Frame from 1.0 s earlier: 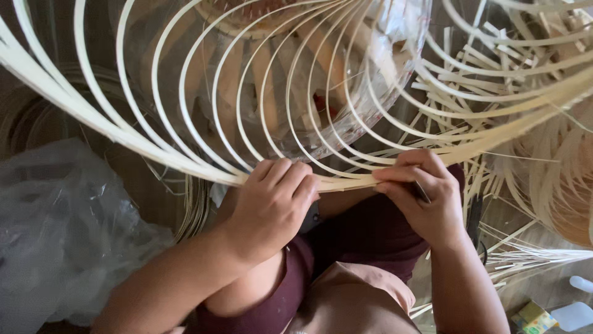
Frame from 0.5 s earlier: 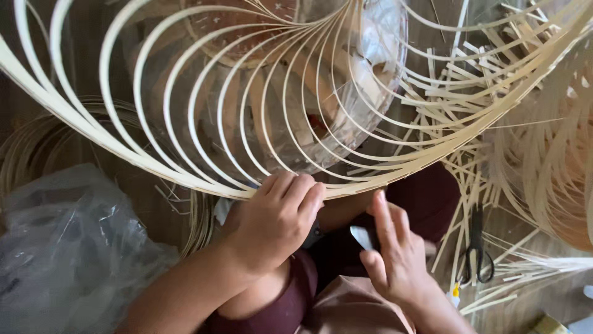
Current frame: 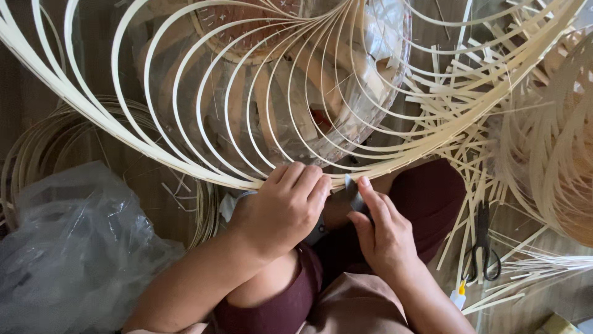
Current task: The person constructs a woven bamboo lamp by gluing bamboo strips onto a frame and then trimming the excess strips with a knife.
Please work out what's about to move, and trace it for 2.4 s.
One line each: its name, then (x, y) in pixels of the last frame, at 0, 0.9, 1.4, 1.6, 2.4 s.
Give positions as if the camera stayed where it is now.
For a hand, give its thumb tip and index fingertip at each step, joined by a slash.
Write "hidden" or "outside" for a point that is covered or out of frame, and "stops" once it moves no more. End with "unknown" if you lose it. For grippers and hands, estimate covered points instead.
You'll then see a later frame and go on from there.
looped bamboo lamp frame: (289, 93) (298, 89) (291, 85) (292, 86) (267, 80)
small knife with dark handle: (356, 197) (380, 180) (395, 177) (351, 197) (409, 149)
left hand: (324, 190)/(321, 180) (329, 190)/(340, 169) (327, 183)/(333, 165) stops
right hand: (354, 212)/(364, 181) (373, 194)/(392, 166) (389, 189)/(408, 164) (346, 218)/(362, 176) (387, 163)/(411, 143)

